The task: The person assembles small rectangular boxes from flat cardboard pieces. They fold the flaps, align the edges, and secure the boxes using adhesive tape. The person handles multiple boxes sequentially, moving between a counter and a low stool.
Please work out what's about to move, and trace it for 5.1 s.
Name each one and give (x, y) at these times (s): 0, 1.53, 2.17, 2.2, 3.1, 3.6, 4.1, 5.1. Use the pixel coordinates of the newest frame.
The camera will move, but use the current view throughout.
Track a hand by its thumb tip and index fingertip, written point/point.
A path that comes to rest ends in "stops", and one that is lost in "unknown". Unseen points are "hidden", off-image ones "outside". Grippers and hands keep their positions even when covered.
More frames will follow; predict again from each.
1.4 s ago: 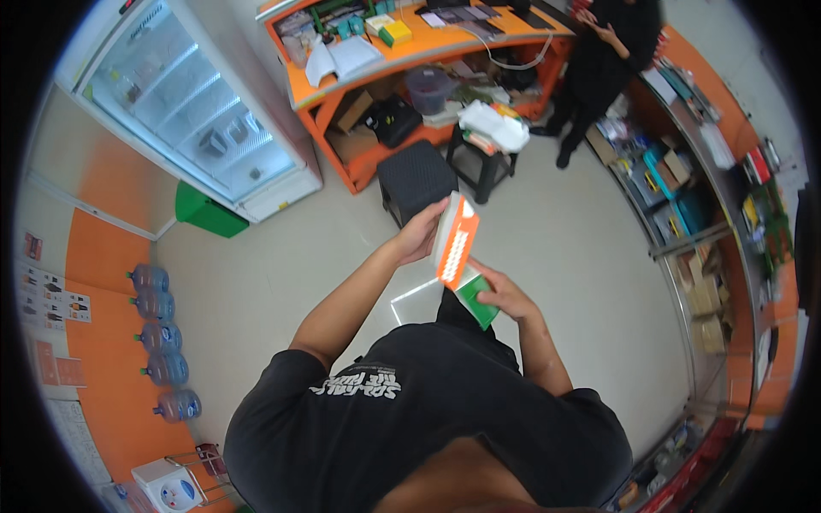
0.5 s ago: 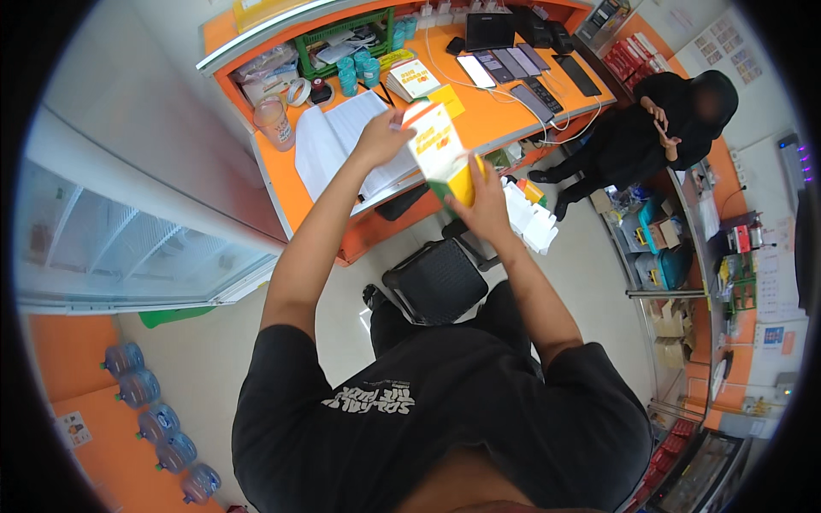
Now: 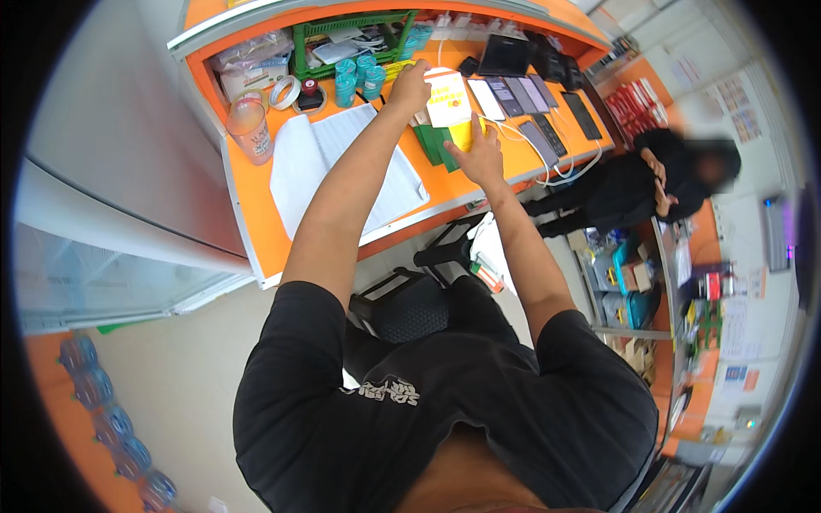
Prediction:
assembled yellow, white and green box: (452, 113) (446, 153) (454, 179) (453, 179) (450, 148) stops
printed cardboard box blank: hidden hidden hidden hidden (495, 255) (504, 246) (479, 249) (418, 249)
left hand: (429, 85)/(430, 69) (429, 138)/(438, 125) (424, 129)/(431, 114) (425, 130)/(432, 114) (496, 249)/(498, 234) (499, 233)/(493, 230) (477, 241)/(473, 237) (409, 246)/(402, 247)
right hand: (449, 146)/(477, 115) (434, 159)/(452, 127) (455, 146)/(464, 123) (471, 148)/(479, 127) (503, 258)/(500, 255) (511, 238)/(510, 234) (488, 247)/(491, 244) (492, 261)/(482, 266)

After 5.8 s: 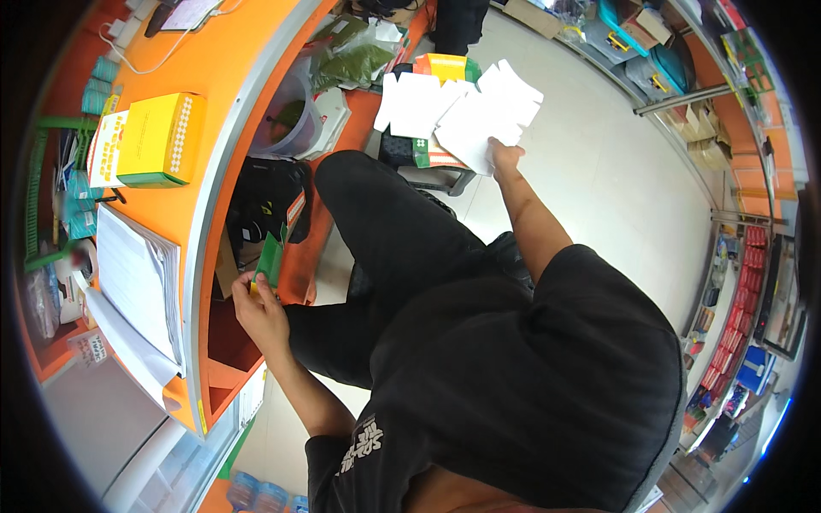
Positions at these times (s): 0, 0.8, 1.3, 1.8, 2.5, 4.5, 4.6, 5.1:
printed cardboard box blank: (273, 253) (277, 260) (276, 262) (295, 230) (282, 253) (296, 275) (283, 267) (262, 229)
stack of flat white box blanks: (488, 115) (485, 87) (513, 46) (475, 13) outside (106, 250) stops
black woven plastic stool: (423, 167) (423, 167) (423, 167) (423, 167) (423, 167) (423, 167) (423, 167) (430, 115)
left hand: (259, 273)/(256, 278) (272, 262)/(268, 261) (271, 277)/(269, 278) (296, 232)/(289, 230) (284, 262)/(277, 262) (281, 305)/(278, 308) (269, 301)/(266, 303) (225, 270)/(221, 275)
right hand: (491, 138)/(505, 145) (504, 108)/(512, 101) (536, 62)/(536, 50) (495, 14)/(490, 13) (719, 10)/outside outside (475, 25)/(476, 31) (465, 125)/(474, 135)

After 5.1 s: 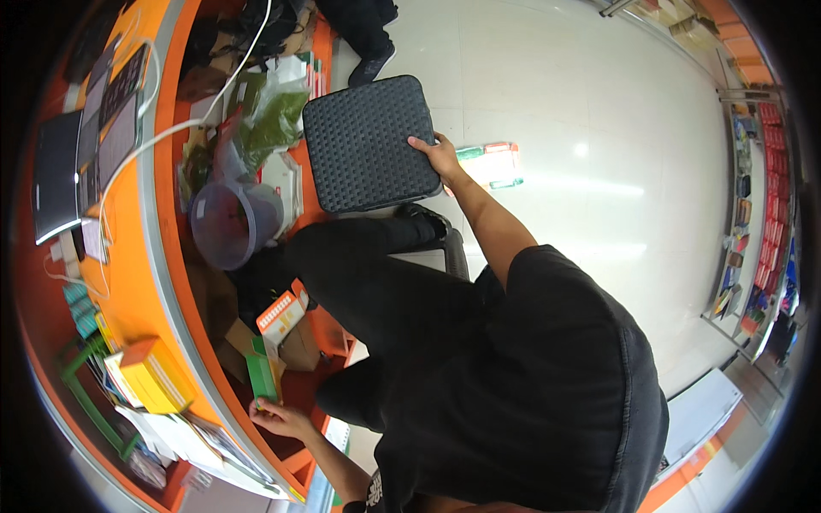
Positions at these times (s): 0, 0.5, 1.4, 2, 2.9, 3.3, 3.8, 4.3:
printed cardboard box blank: (269, 350) (267, 349) (289, 357) (306, 388) (302, 405) (300, 412) (307, 423) (315, 414)
plastic-wrapped pack of box blanks: (488, 167) (488, 167) (488, 167) (487, 165) (487, 193) (493, 202) (490, 199) (460, 182)
black woven plastic stool: (372, 144) (410, 88) (456, 75) stops
left hand: (259, 401)/(259, 401) (269, 392)/(270, 395) (290, 388)/(292, 393) (302, 420)/(302, 422) (296, 431)/(295, 434) (293, 437)/(292, 440) (305, 448)/(303, 450) (311, 435)/(307, 440)
right hand: (412, 141)/(431, 136) (457, 73)/(460, 76) (479, 172)/(483, 151) (467, 157)/(462, 145) (464, 205)/(460, 195) (498, 205)/(507, 206) (471, 201)/(475, 207) (445, 177)/(451, 161)

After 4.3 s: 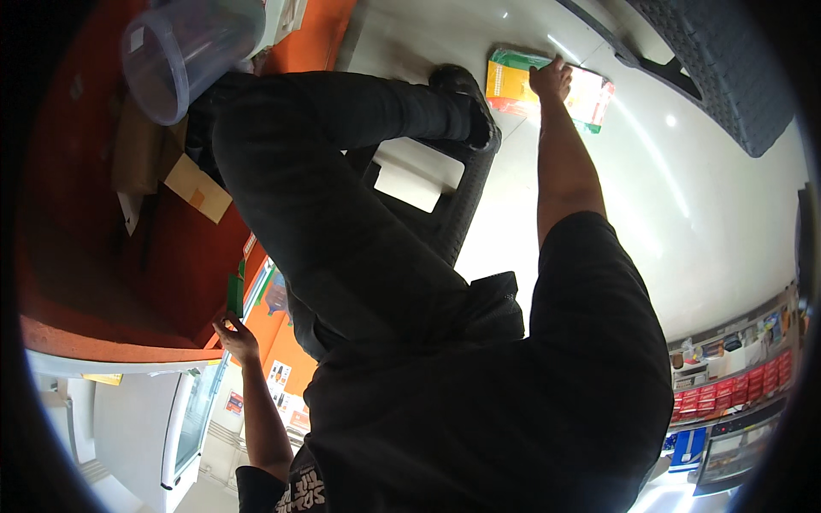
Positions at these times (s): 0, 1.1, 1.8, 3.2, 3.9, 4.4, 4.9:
printed cardboard box blank: (237, 285) (239, 248) (261, 201) (235, 267) (227, 302) (222, 342) (217, 388)
plastic-wrapped pack of box blanks: (549, 90) (527, 126) outside (214, 132) (200, 195) stops
left hand: (228, 313)/(225, 312) (238, 272)/(233, 272) (254, 211)/(256, 209) (244, 271)/(249, 270) (243, 312)/(233, 312) (220, 345)/(218, 336) (224, 398)/(210, 376)
right hand: (536, 68)/(559, 56) (539, 150)/(547, 137) unknown

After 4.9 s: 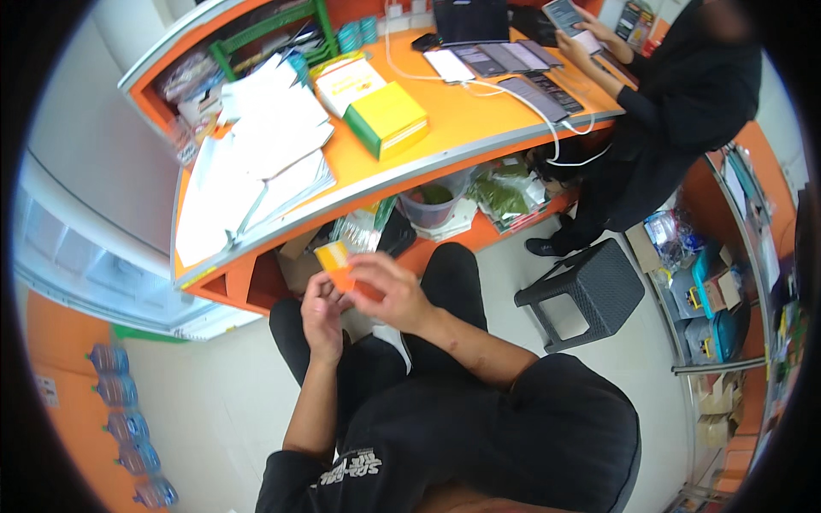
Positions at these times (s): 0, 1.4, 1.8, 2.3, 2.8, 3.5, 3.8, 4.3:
printed cardboard box blank: (353, 282) (387, 253) (406, 236) (419, 231) (446, 233) (411, 266) (405, 273) (433, 257)
left hand: (318, 297)/(335, 274) (397, 268)/(394, 256) (428, 258)/(427, 247) (415, 240)/(417, 235) (468, 267)/(466, 245) (426, 262)/(430, 256) (419, 269)/(425, 261) (434, 260)/(442, 253)
right hand: (355, 294)/(353, 275) (412, 264)/(405, 251) (441, 256)/(437, 245) (426, 271)/(437, 254) (474, 239)/(471, 241) (434, 255)/(435, 250) (430, 265)/(431, 258) (454, 282)/(454, 255)

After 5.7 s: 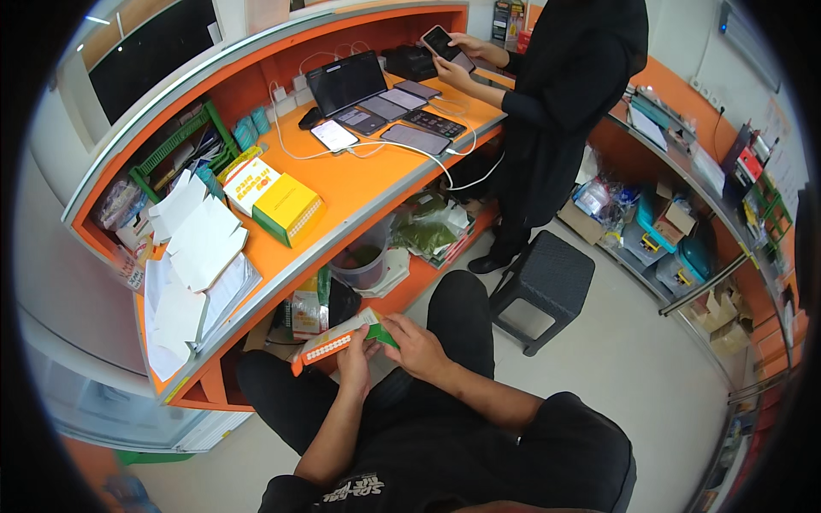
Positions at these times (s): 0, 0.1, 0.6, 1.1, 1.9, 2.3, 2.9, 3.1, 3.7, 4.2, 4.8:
printed cardboard box blank: (344, 342) (342, 341) (358, 337) (339, 351) (326, 360) (333, 347) (336, 339) (338, 325) (338, 337) (336, 336) (320, 341)
left hand: (364, 327)/(366, 321) (363, 329)/(363, 325) (384, 323)/(378, 314) (365, 332)/(363, 319) (355, 348)/(355, 339) (353, 345)/(359, 327) (385, 354)/(376, 332) (388, 357)/(380, 347) (322, 310)/(325, 309) (334, 320)/(327, 315) (327, 321)/(322, 312)
right hand: (383, 347)/(383, 320) (387, 344)/(386, 319) (404, 310)/(403, 306) (373, 324)/(370, 321) (355, 334)/(351, 333) (367, 328)/(364, 328) (342, 345)/(336, 316) (348, 336)/(343, 320) (355, 319)/(349, 309) (338, 311)/(335, 304) (335, 318)/(330, 313)

